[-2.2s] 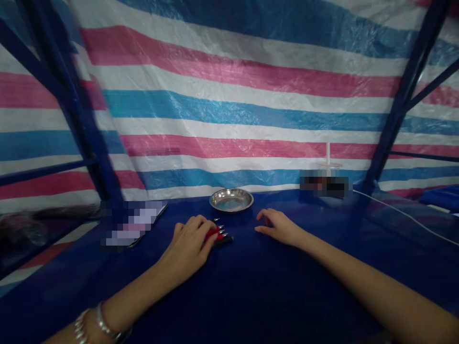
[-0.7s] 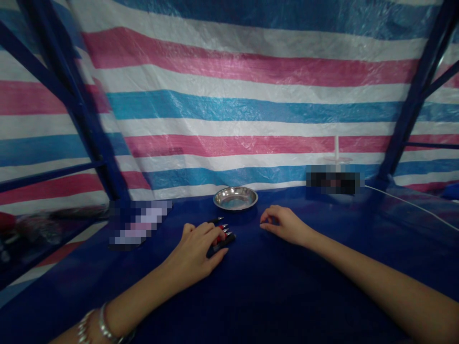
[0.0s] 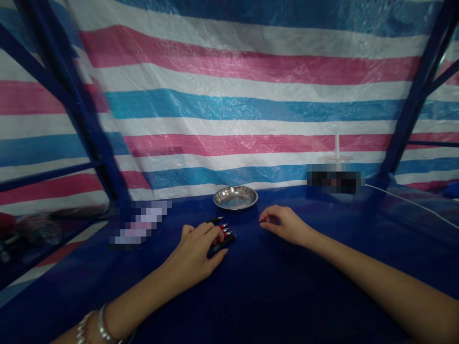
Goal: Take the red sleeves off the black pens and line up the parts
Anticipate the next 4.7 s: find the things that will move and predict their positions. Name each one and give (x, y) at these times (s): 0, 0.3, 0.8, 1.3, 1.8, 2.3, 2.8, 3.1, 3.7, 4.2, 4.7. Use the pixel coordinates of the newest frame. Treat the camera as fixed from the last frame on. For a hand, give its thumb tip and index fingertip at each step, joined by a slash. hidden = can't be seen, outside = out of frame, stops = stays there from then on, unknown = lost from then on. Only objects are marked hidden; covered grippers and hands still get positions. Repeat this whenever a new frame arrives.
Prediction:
black grip pen: (226, 241) (227, 243) (235, 244) (238, 240) stops
left hand: (226, 250)/(223, 247) (226, 253)/(223, 247) (225, 252)/(223, 254) (227, 250)/(228, 252) (228, 250)/(229, 252) (230, 254)/(231, 255) (230, 249)/(230, 250) stops
right hand: (263, 225)/(260, 223) (264, 224)/(259, 222) (255, 232)/(253, 228) (251, 239)/(250, 233) (251, 244)/(252, 236) (252, 244)/(253, 240) (252, 241)/(253, 238) (251, 245)/(251, 238) (251, 238)/(256, 246) (252, 242)/(253, 243) (252, 244)/(255, 247)

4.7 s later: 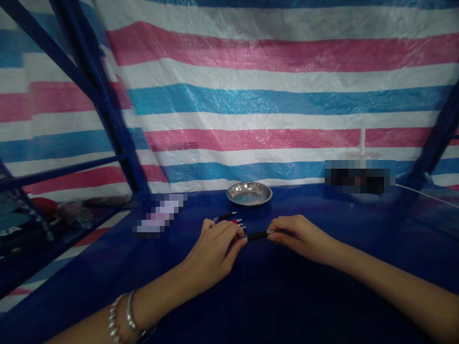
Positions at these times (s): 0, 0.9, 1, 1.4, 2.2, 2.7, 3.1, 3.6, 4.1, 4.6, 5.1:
black grip pen: (256, 235) (221, 216) (222, 216) (230, 221) (233, 227) (244, 227) stops
black grip pen: (225, 217) (225, 217) (225, 217) (232, 217) (231, 220) (239, 223) stops
red grip pen: hidden (233, 233) (233, 233) (233, 233) (233, 233) (236, 240) (241, 246) (247, 244) (245, 248) (243, 246) (248, 252)
left hand: (243, 240)/(244, 243) (209, 214)/(207, 216) (209, 214)/(209, 215) (216, 216)/(216, 218) (218, 220)/(219, 221) (223, 224)/(224, 225) (228, 221)/(227, 227) (251, 244)/(247, 246) (250, 264)/(246, 256) (243, 256)/(244, 249) (243, 259)/(238, 264)
right hand: (269, 239)/(271, 243) (274, 228)/(274, 234) (275, 227)/(274, 233) (277, 224)/(275, 231) (276, 223)/(278, 233) (276, 228)/(276, 234) (272, 243)/(269, 232) (266, 251)/(258, 238) (270, 242)/(267, 239) (272, 239)/(269, 238) (272, 238)/(268, 236)

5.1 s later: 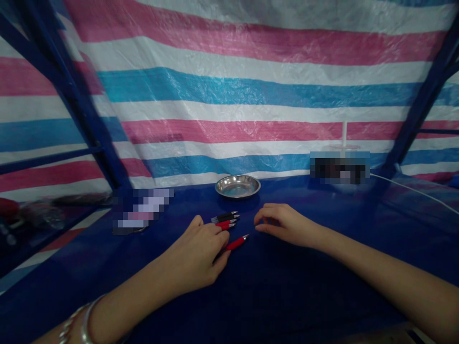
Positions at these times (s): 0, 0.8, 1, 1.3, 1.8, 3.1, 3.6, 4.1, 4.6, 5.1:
red grip pen: (235, 244) (245, 236) (245, 233) (246, 234) (243, 232) (244, 235) (236, 231) (241, 234) stops
left hand: (229, 251)/(224, 256) (236, 244)/(234, 250) (237, 242)/(234, 249) (236, 242)/(235, 249) (235, 239)/(234, 245) (234, 243)/(233, 251) (230, 236)/(226, 242) (232, 243)/(227, 243) (218, 227)/(218, 227) (217, 232)/(217, 228)
right hand: (257, 228)/(255, 227) (255, 221)/(261, 230) (256, 219)/(262, 235) (254, 224)/(264, 240) (253, 228)/(257, 232) (252, 231)/(257, 230) (266, 211)/(266, 213) (282, 209)/(280, 209) (271, 201)/(272, 190) (268, 210)/(264, 201)

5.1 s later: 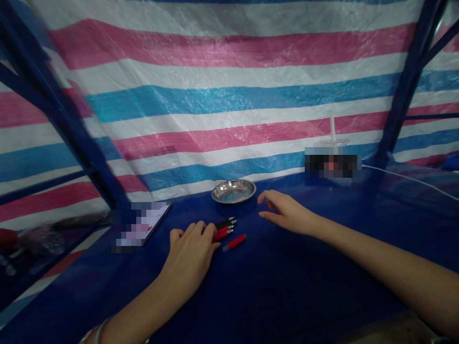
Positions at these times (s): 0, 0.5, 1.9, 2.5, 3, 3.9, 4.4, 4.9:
red grip pen: (222, 235) (220, 237) (239, 234) stops
left hand: (215, 241)/(215, 237) (212, 245)/(212, 237) (230, 241)/(231, 239) (232, 241)/(231, 246) stops
right hand: (263, 214)/(259, 206) (263, 217)/(259, 209) (251, 227)/(260, 241) (251, 236)/(256, 236) (251, 231)/(254, 233) stops

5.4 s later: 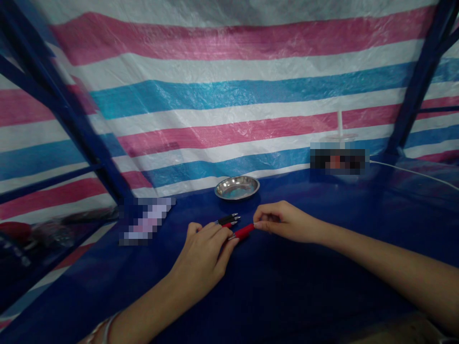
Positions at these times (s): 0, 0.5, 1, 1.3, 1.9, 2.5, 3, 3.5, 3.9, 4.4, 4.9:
red grip pen: (244, 231) (244, 232) (244, 229) (232, 224) (233, 234) stops
red grip pen: (228, 226) (228, 226) (228, 226) (228, 226) (228, 226) (228, 226) (228, 226) (225, 228) (224, 228) (226, 229) (243, 231)
left hand: (236, 239)/(236, 244) (236, 239)/(236, 245) (234, 236)/(235, 244) (224, 231)/(222, 236) (225, 235)/(224, 237) (226, 235)/(224, 238) (231, 236)/(226, 238) (215, 228)/(216, 230) (215, 232)/(215, 229) (218, 232)/(215, 233) (232, 237)/(234, 239)
right hand: (255, 227)/(256, 229) (255, 229)/(255, 227) (258, 226)/(257, 222) (272, 212)/(268, 214) (288, 212)/(283, 212) (284, 214)/(280, 211) (282, 214)/(278, 209) (279, 215)/(278, 210) (278, 215)/(276, 210) (271, 215)/(270, 212) (254, 229)/(257, 233)

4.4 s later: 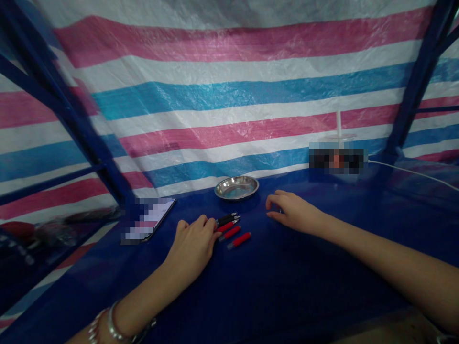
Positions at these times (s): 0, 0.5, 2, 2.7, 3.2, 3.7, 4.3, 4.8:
red grip pen: (225, 227) (242, 229) stops
left hand: (217, 231)/(215, 232) (231, 235)/(233, 237) stops
right hand: (270, 214)/(268, 211) (252, 227)/(255, 232) (255, 228)/(255, 228) (257, 231)/(252, 226) stops

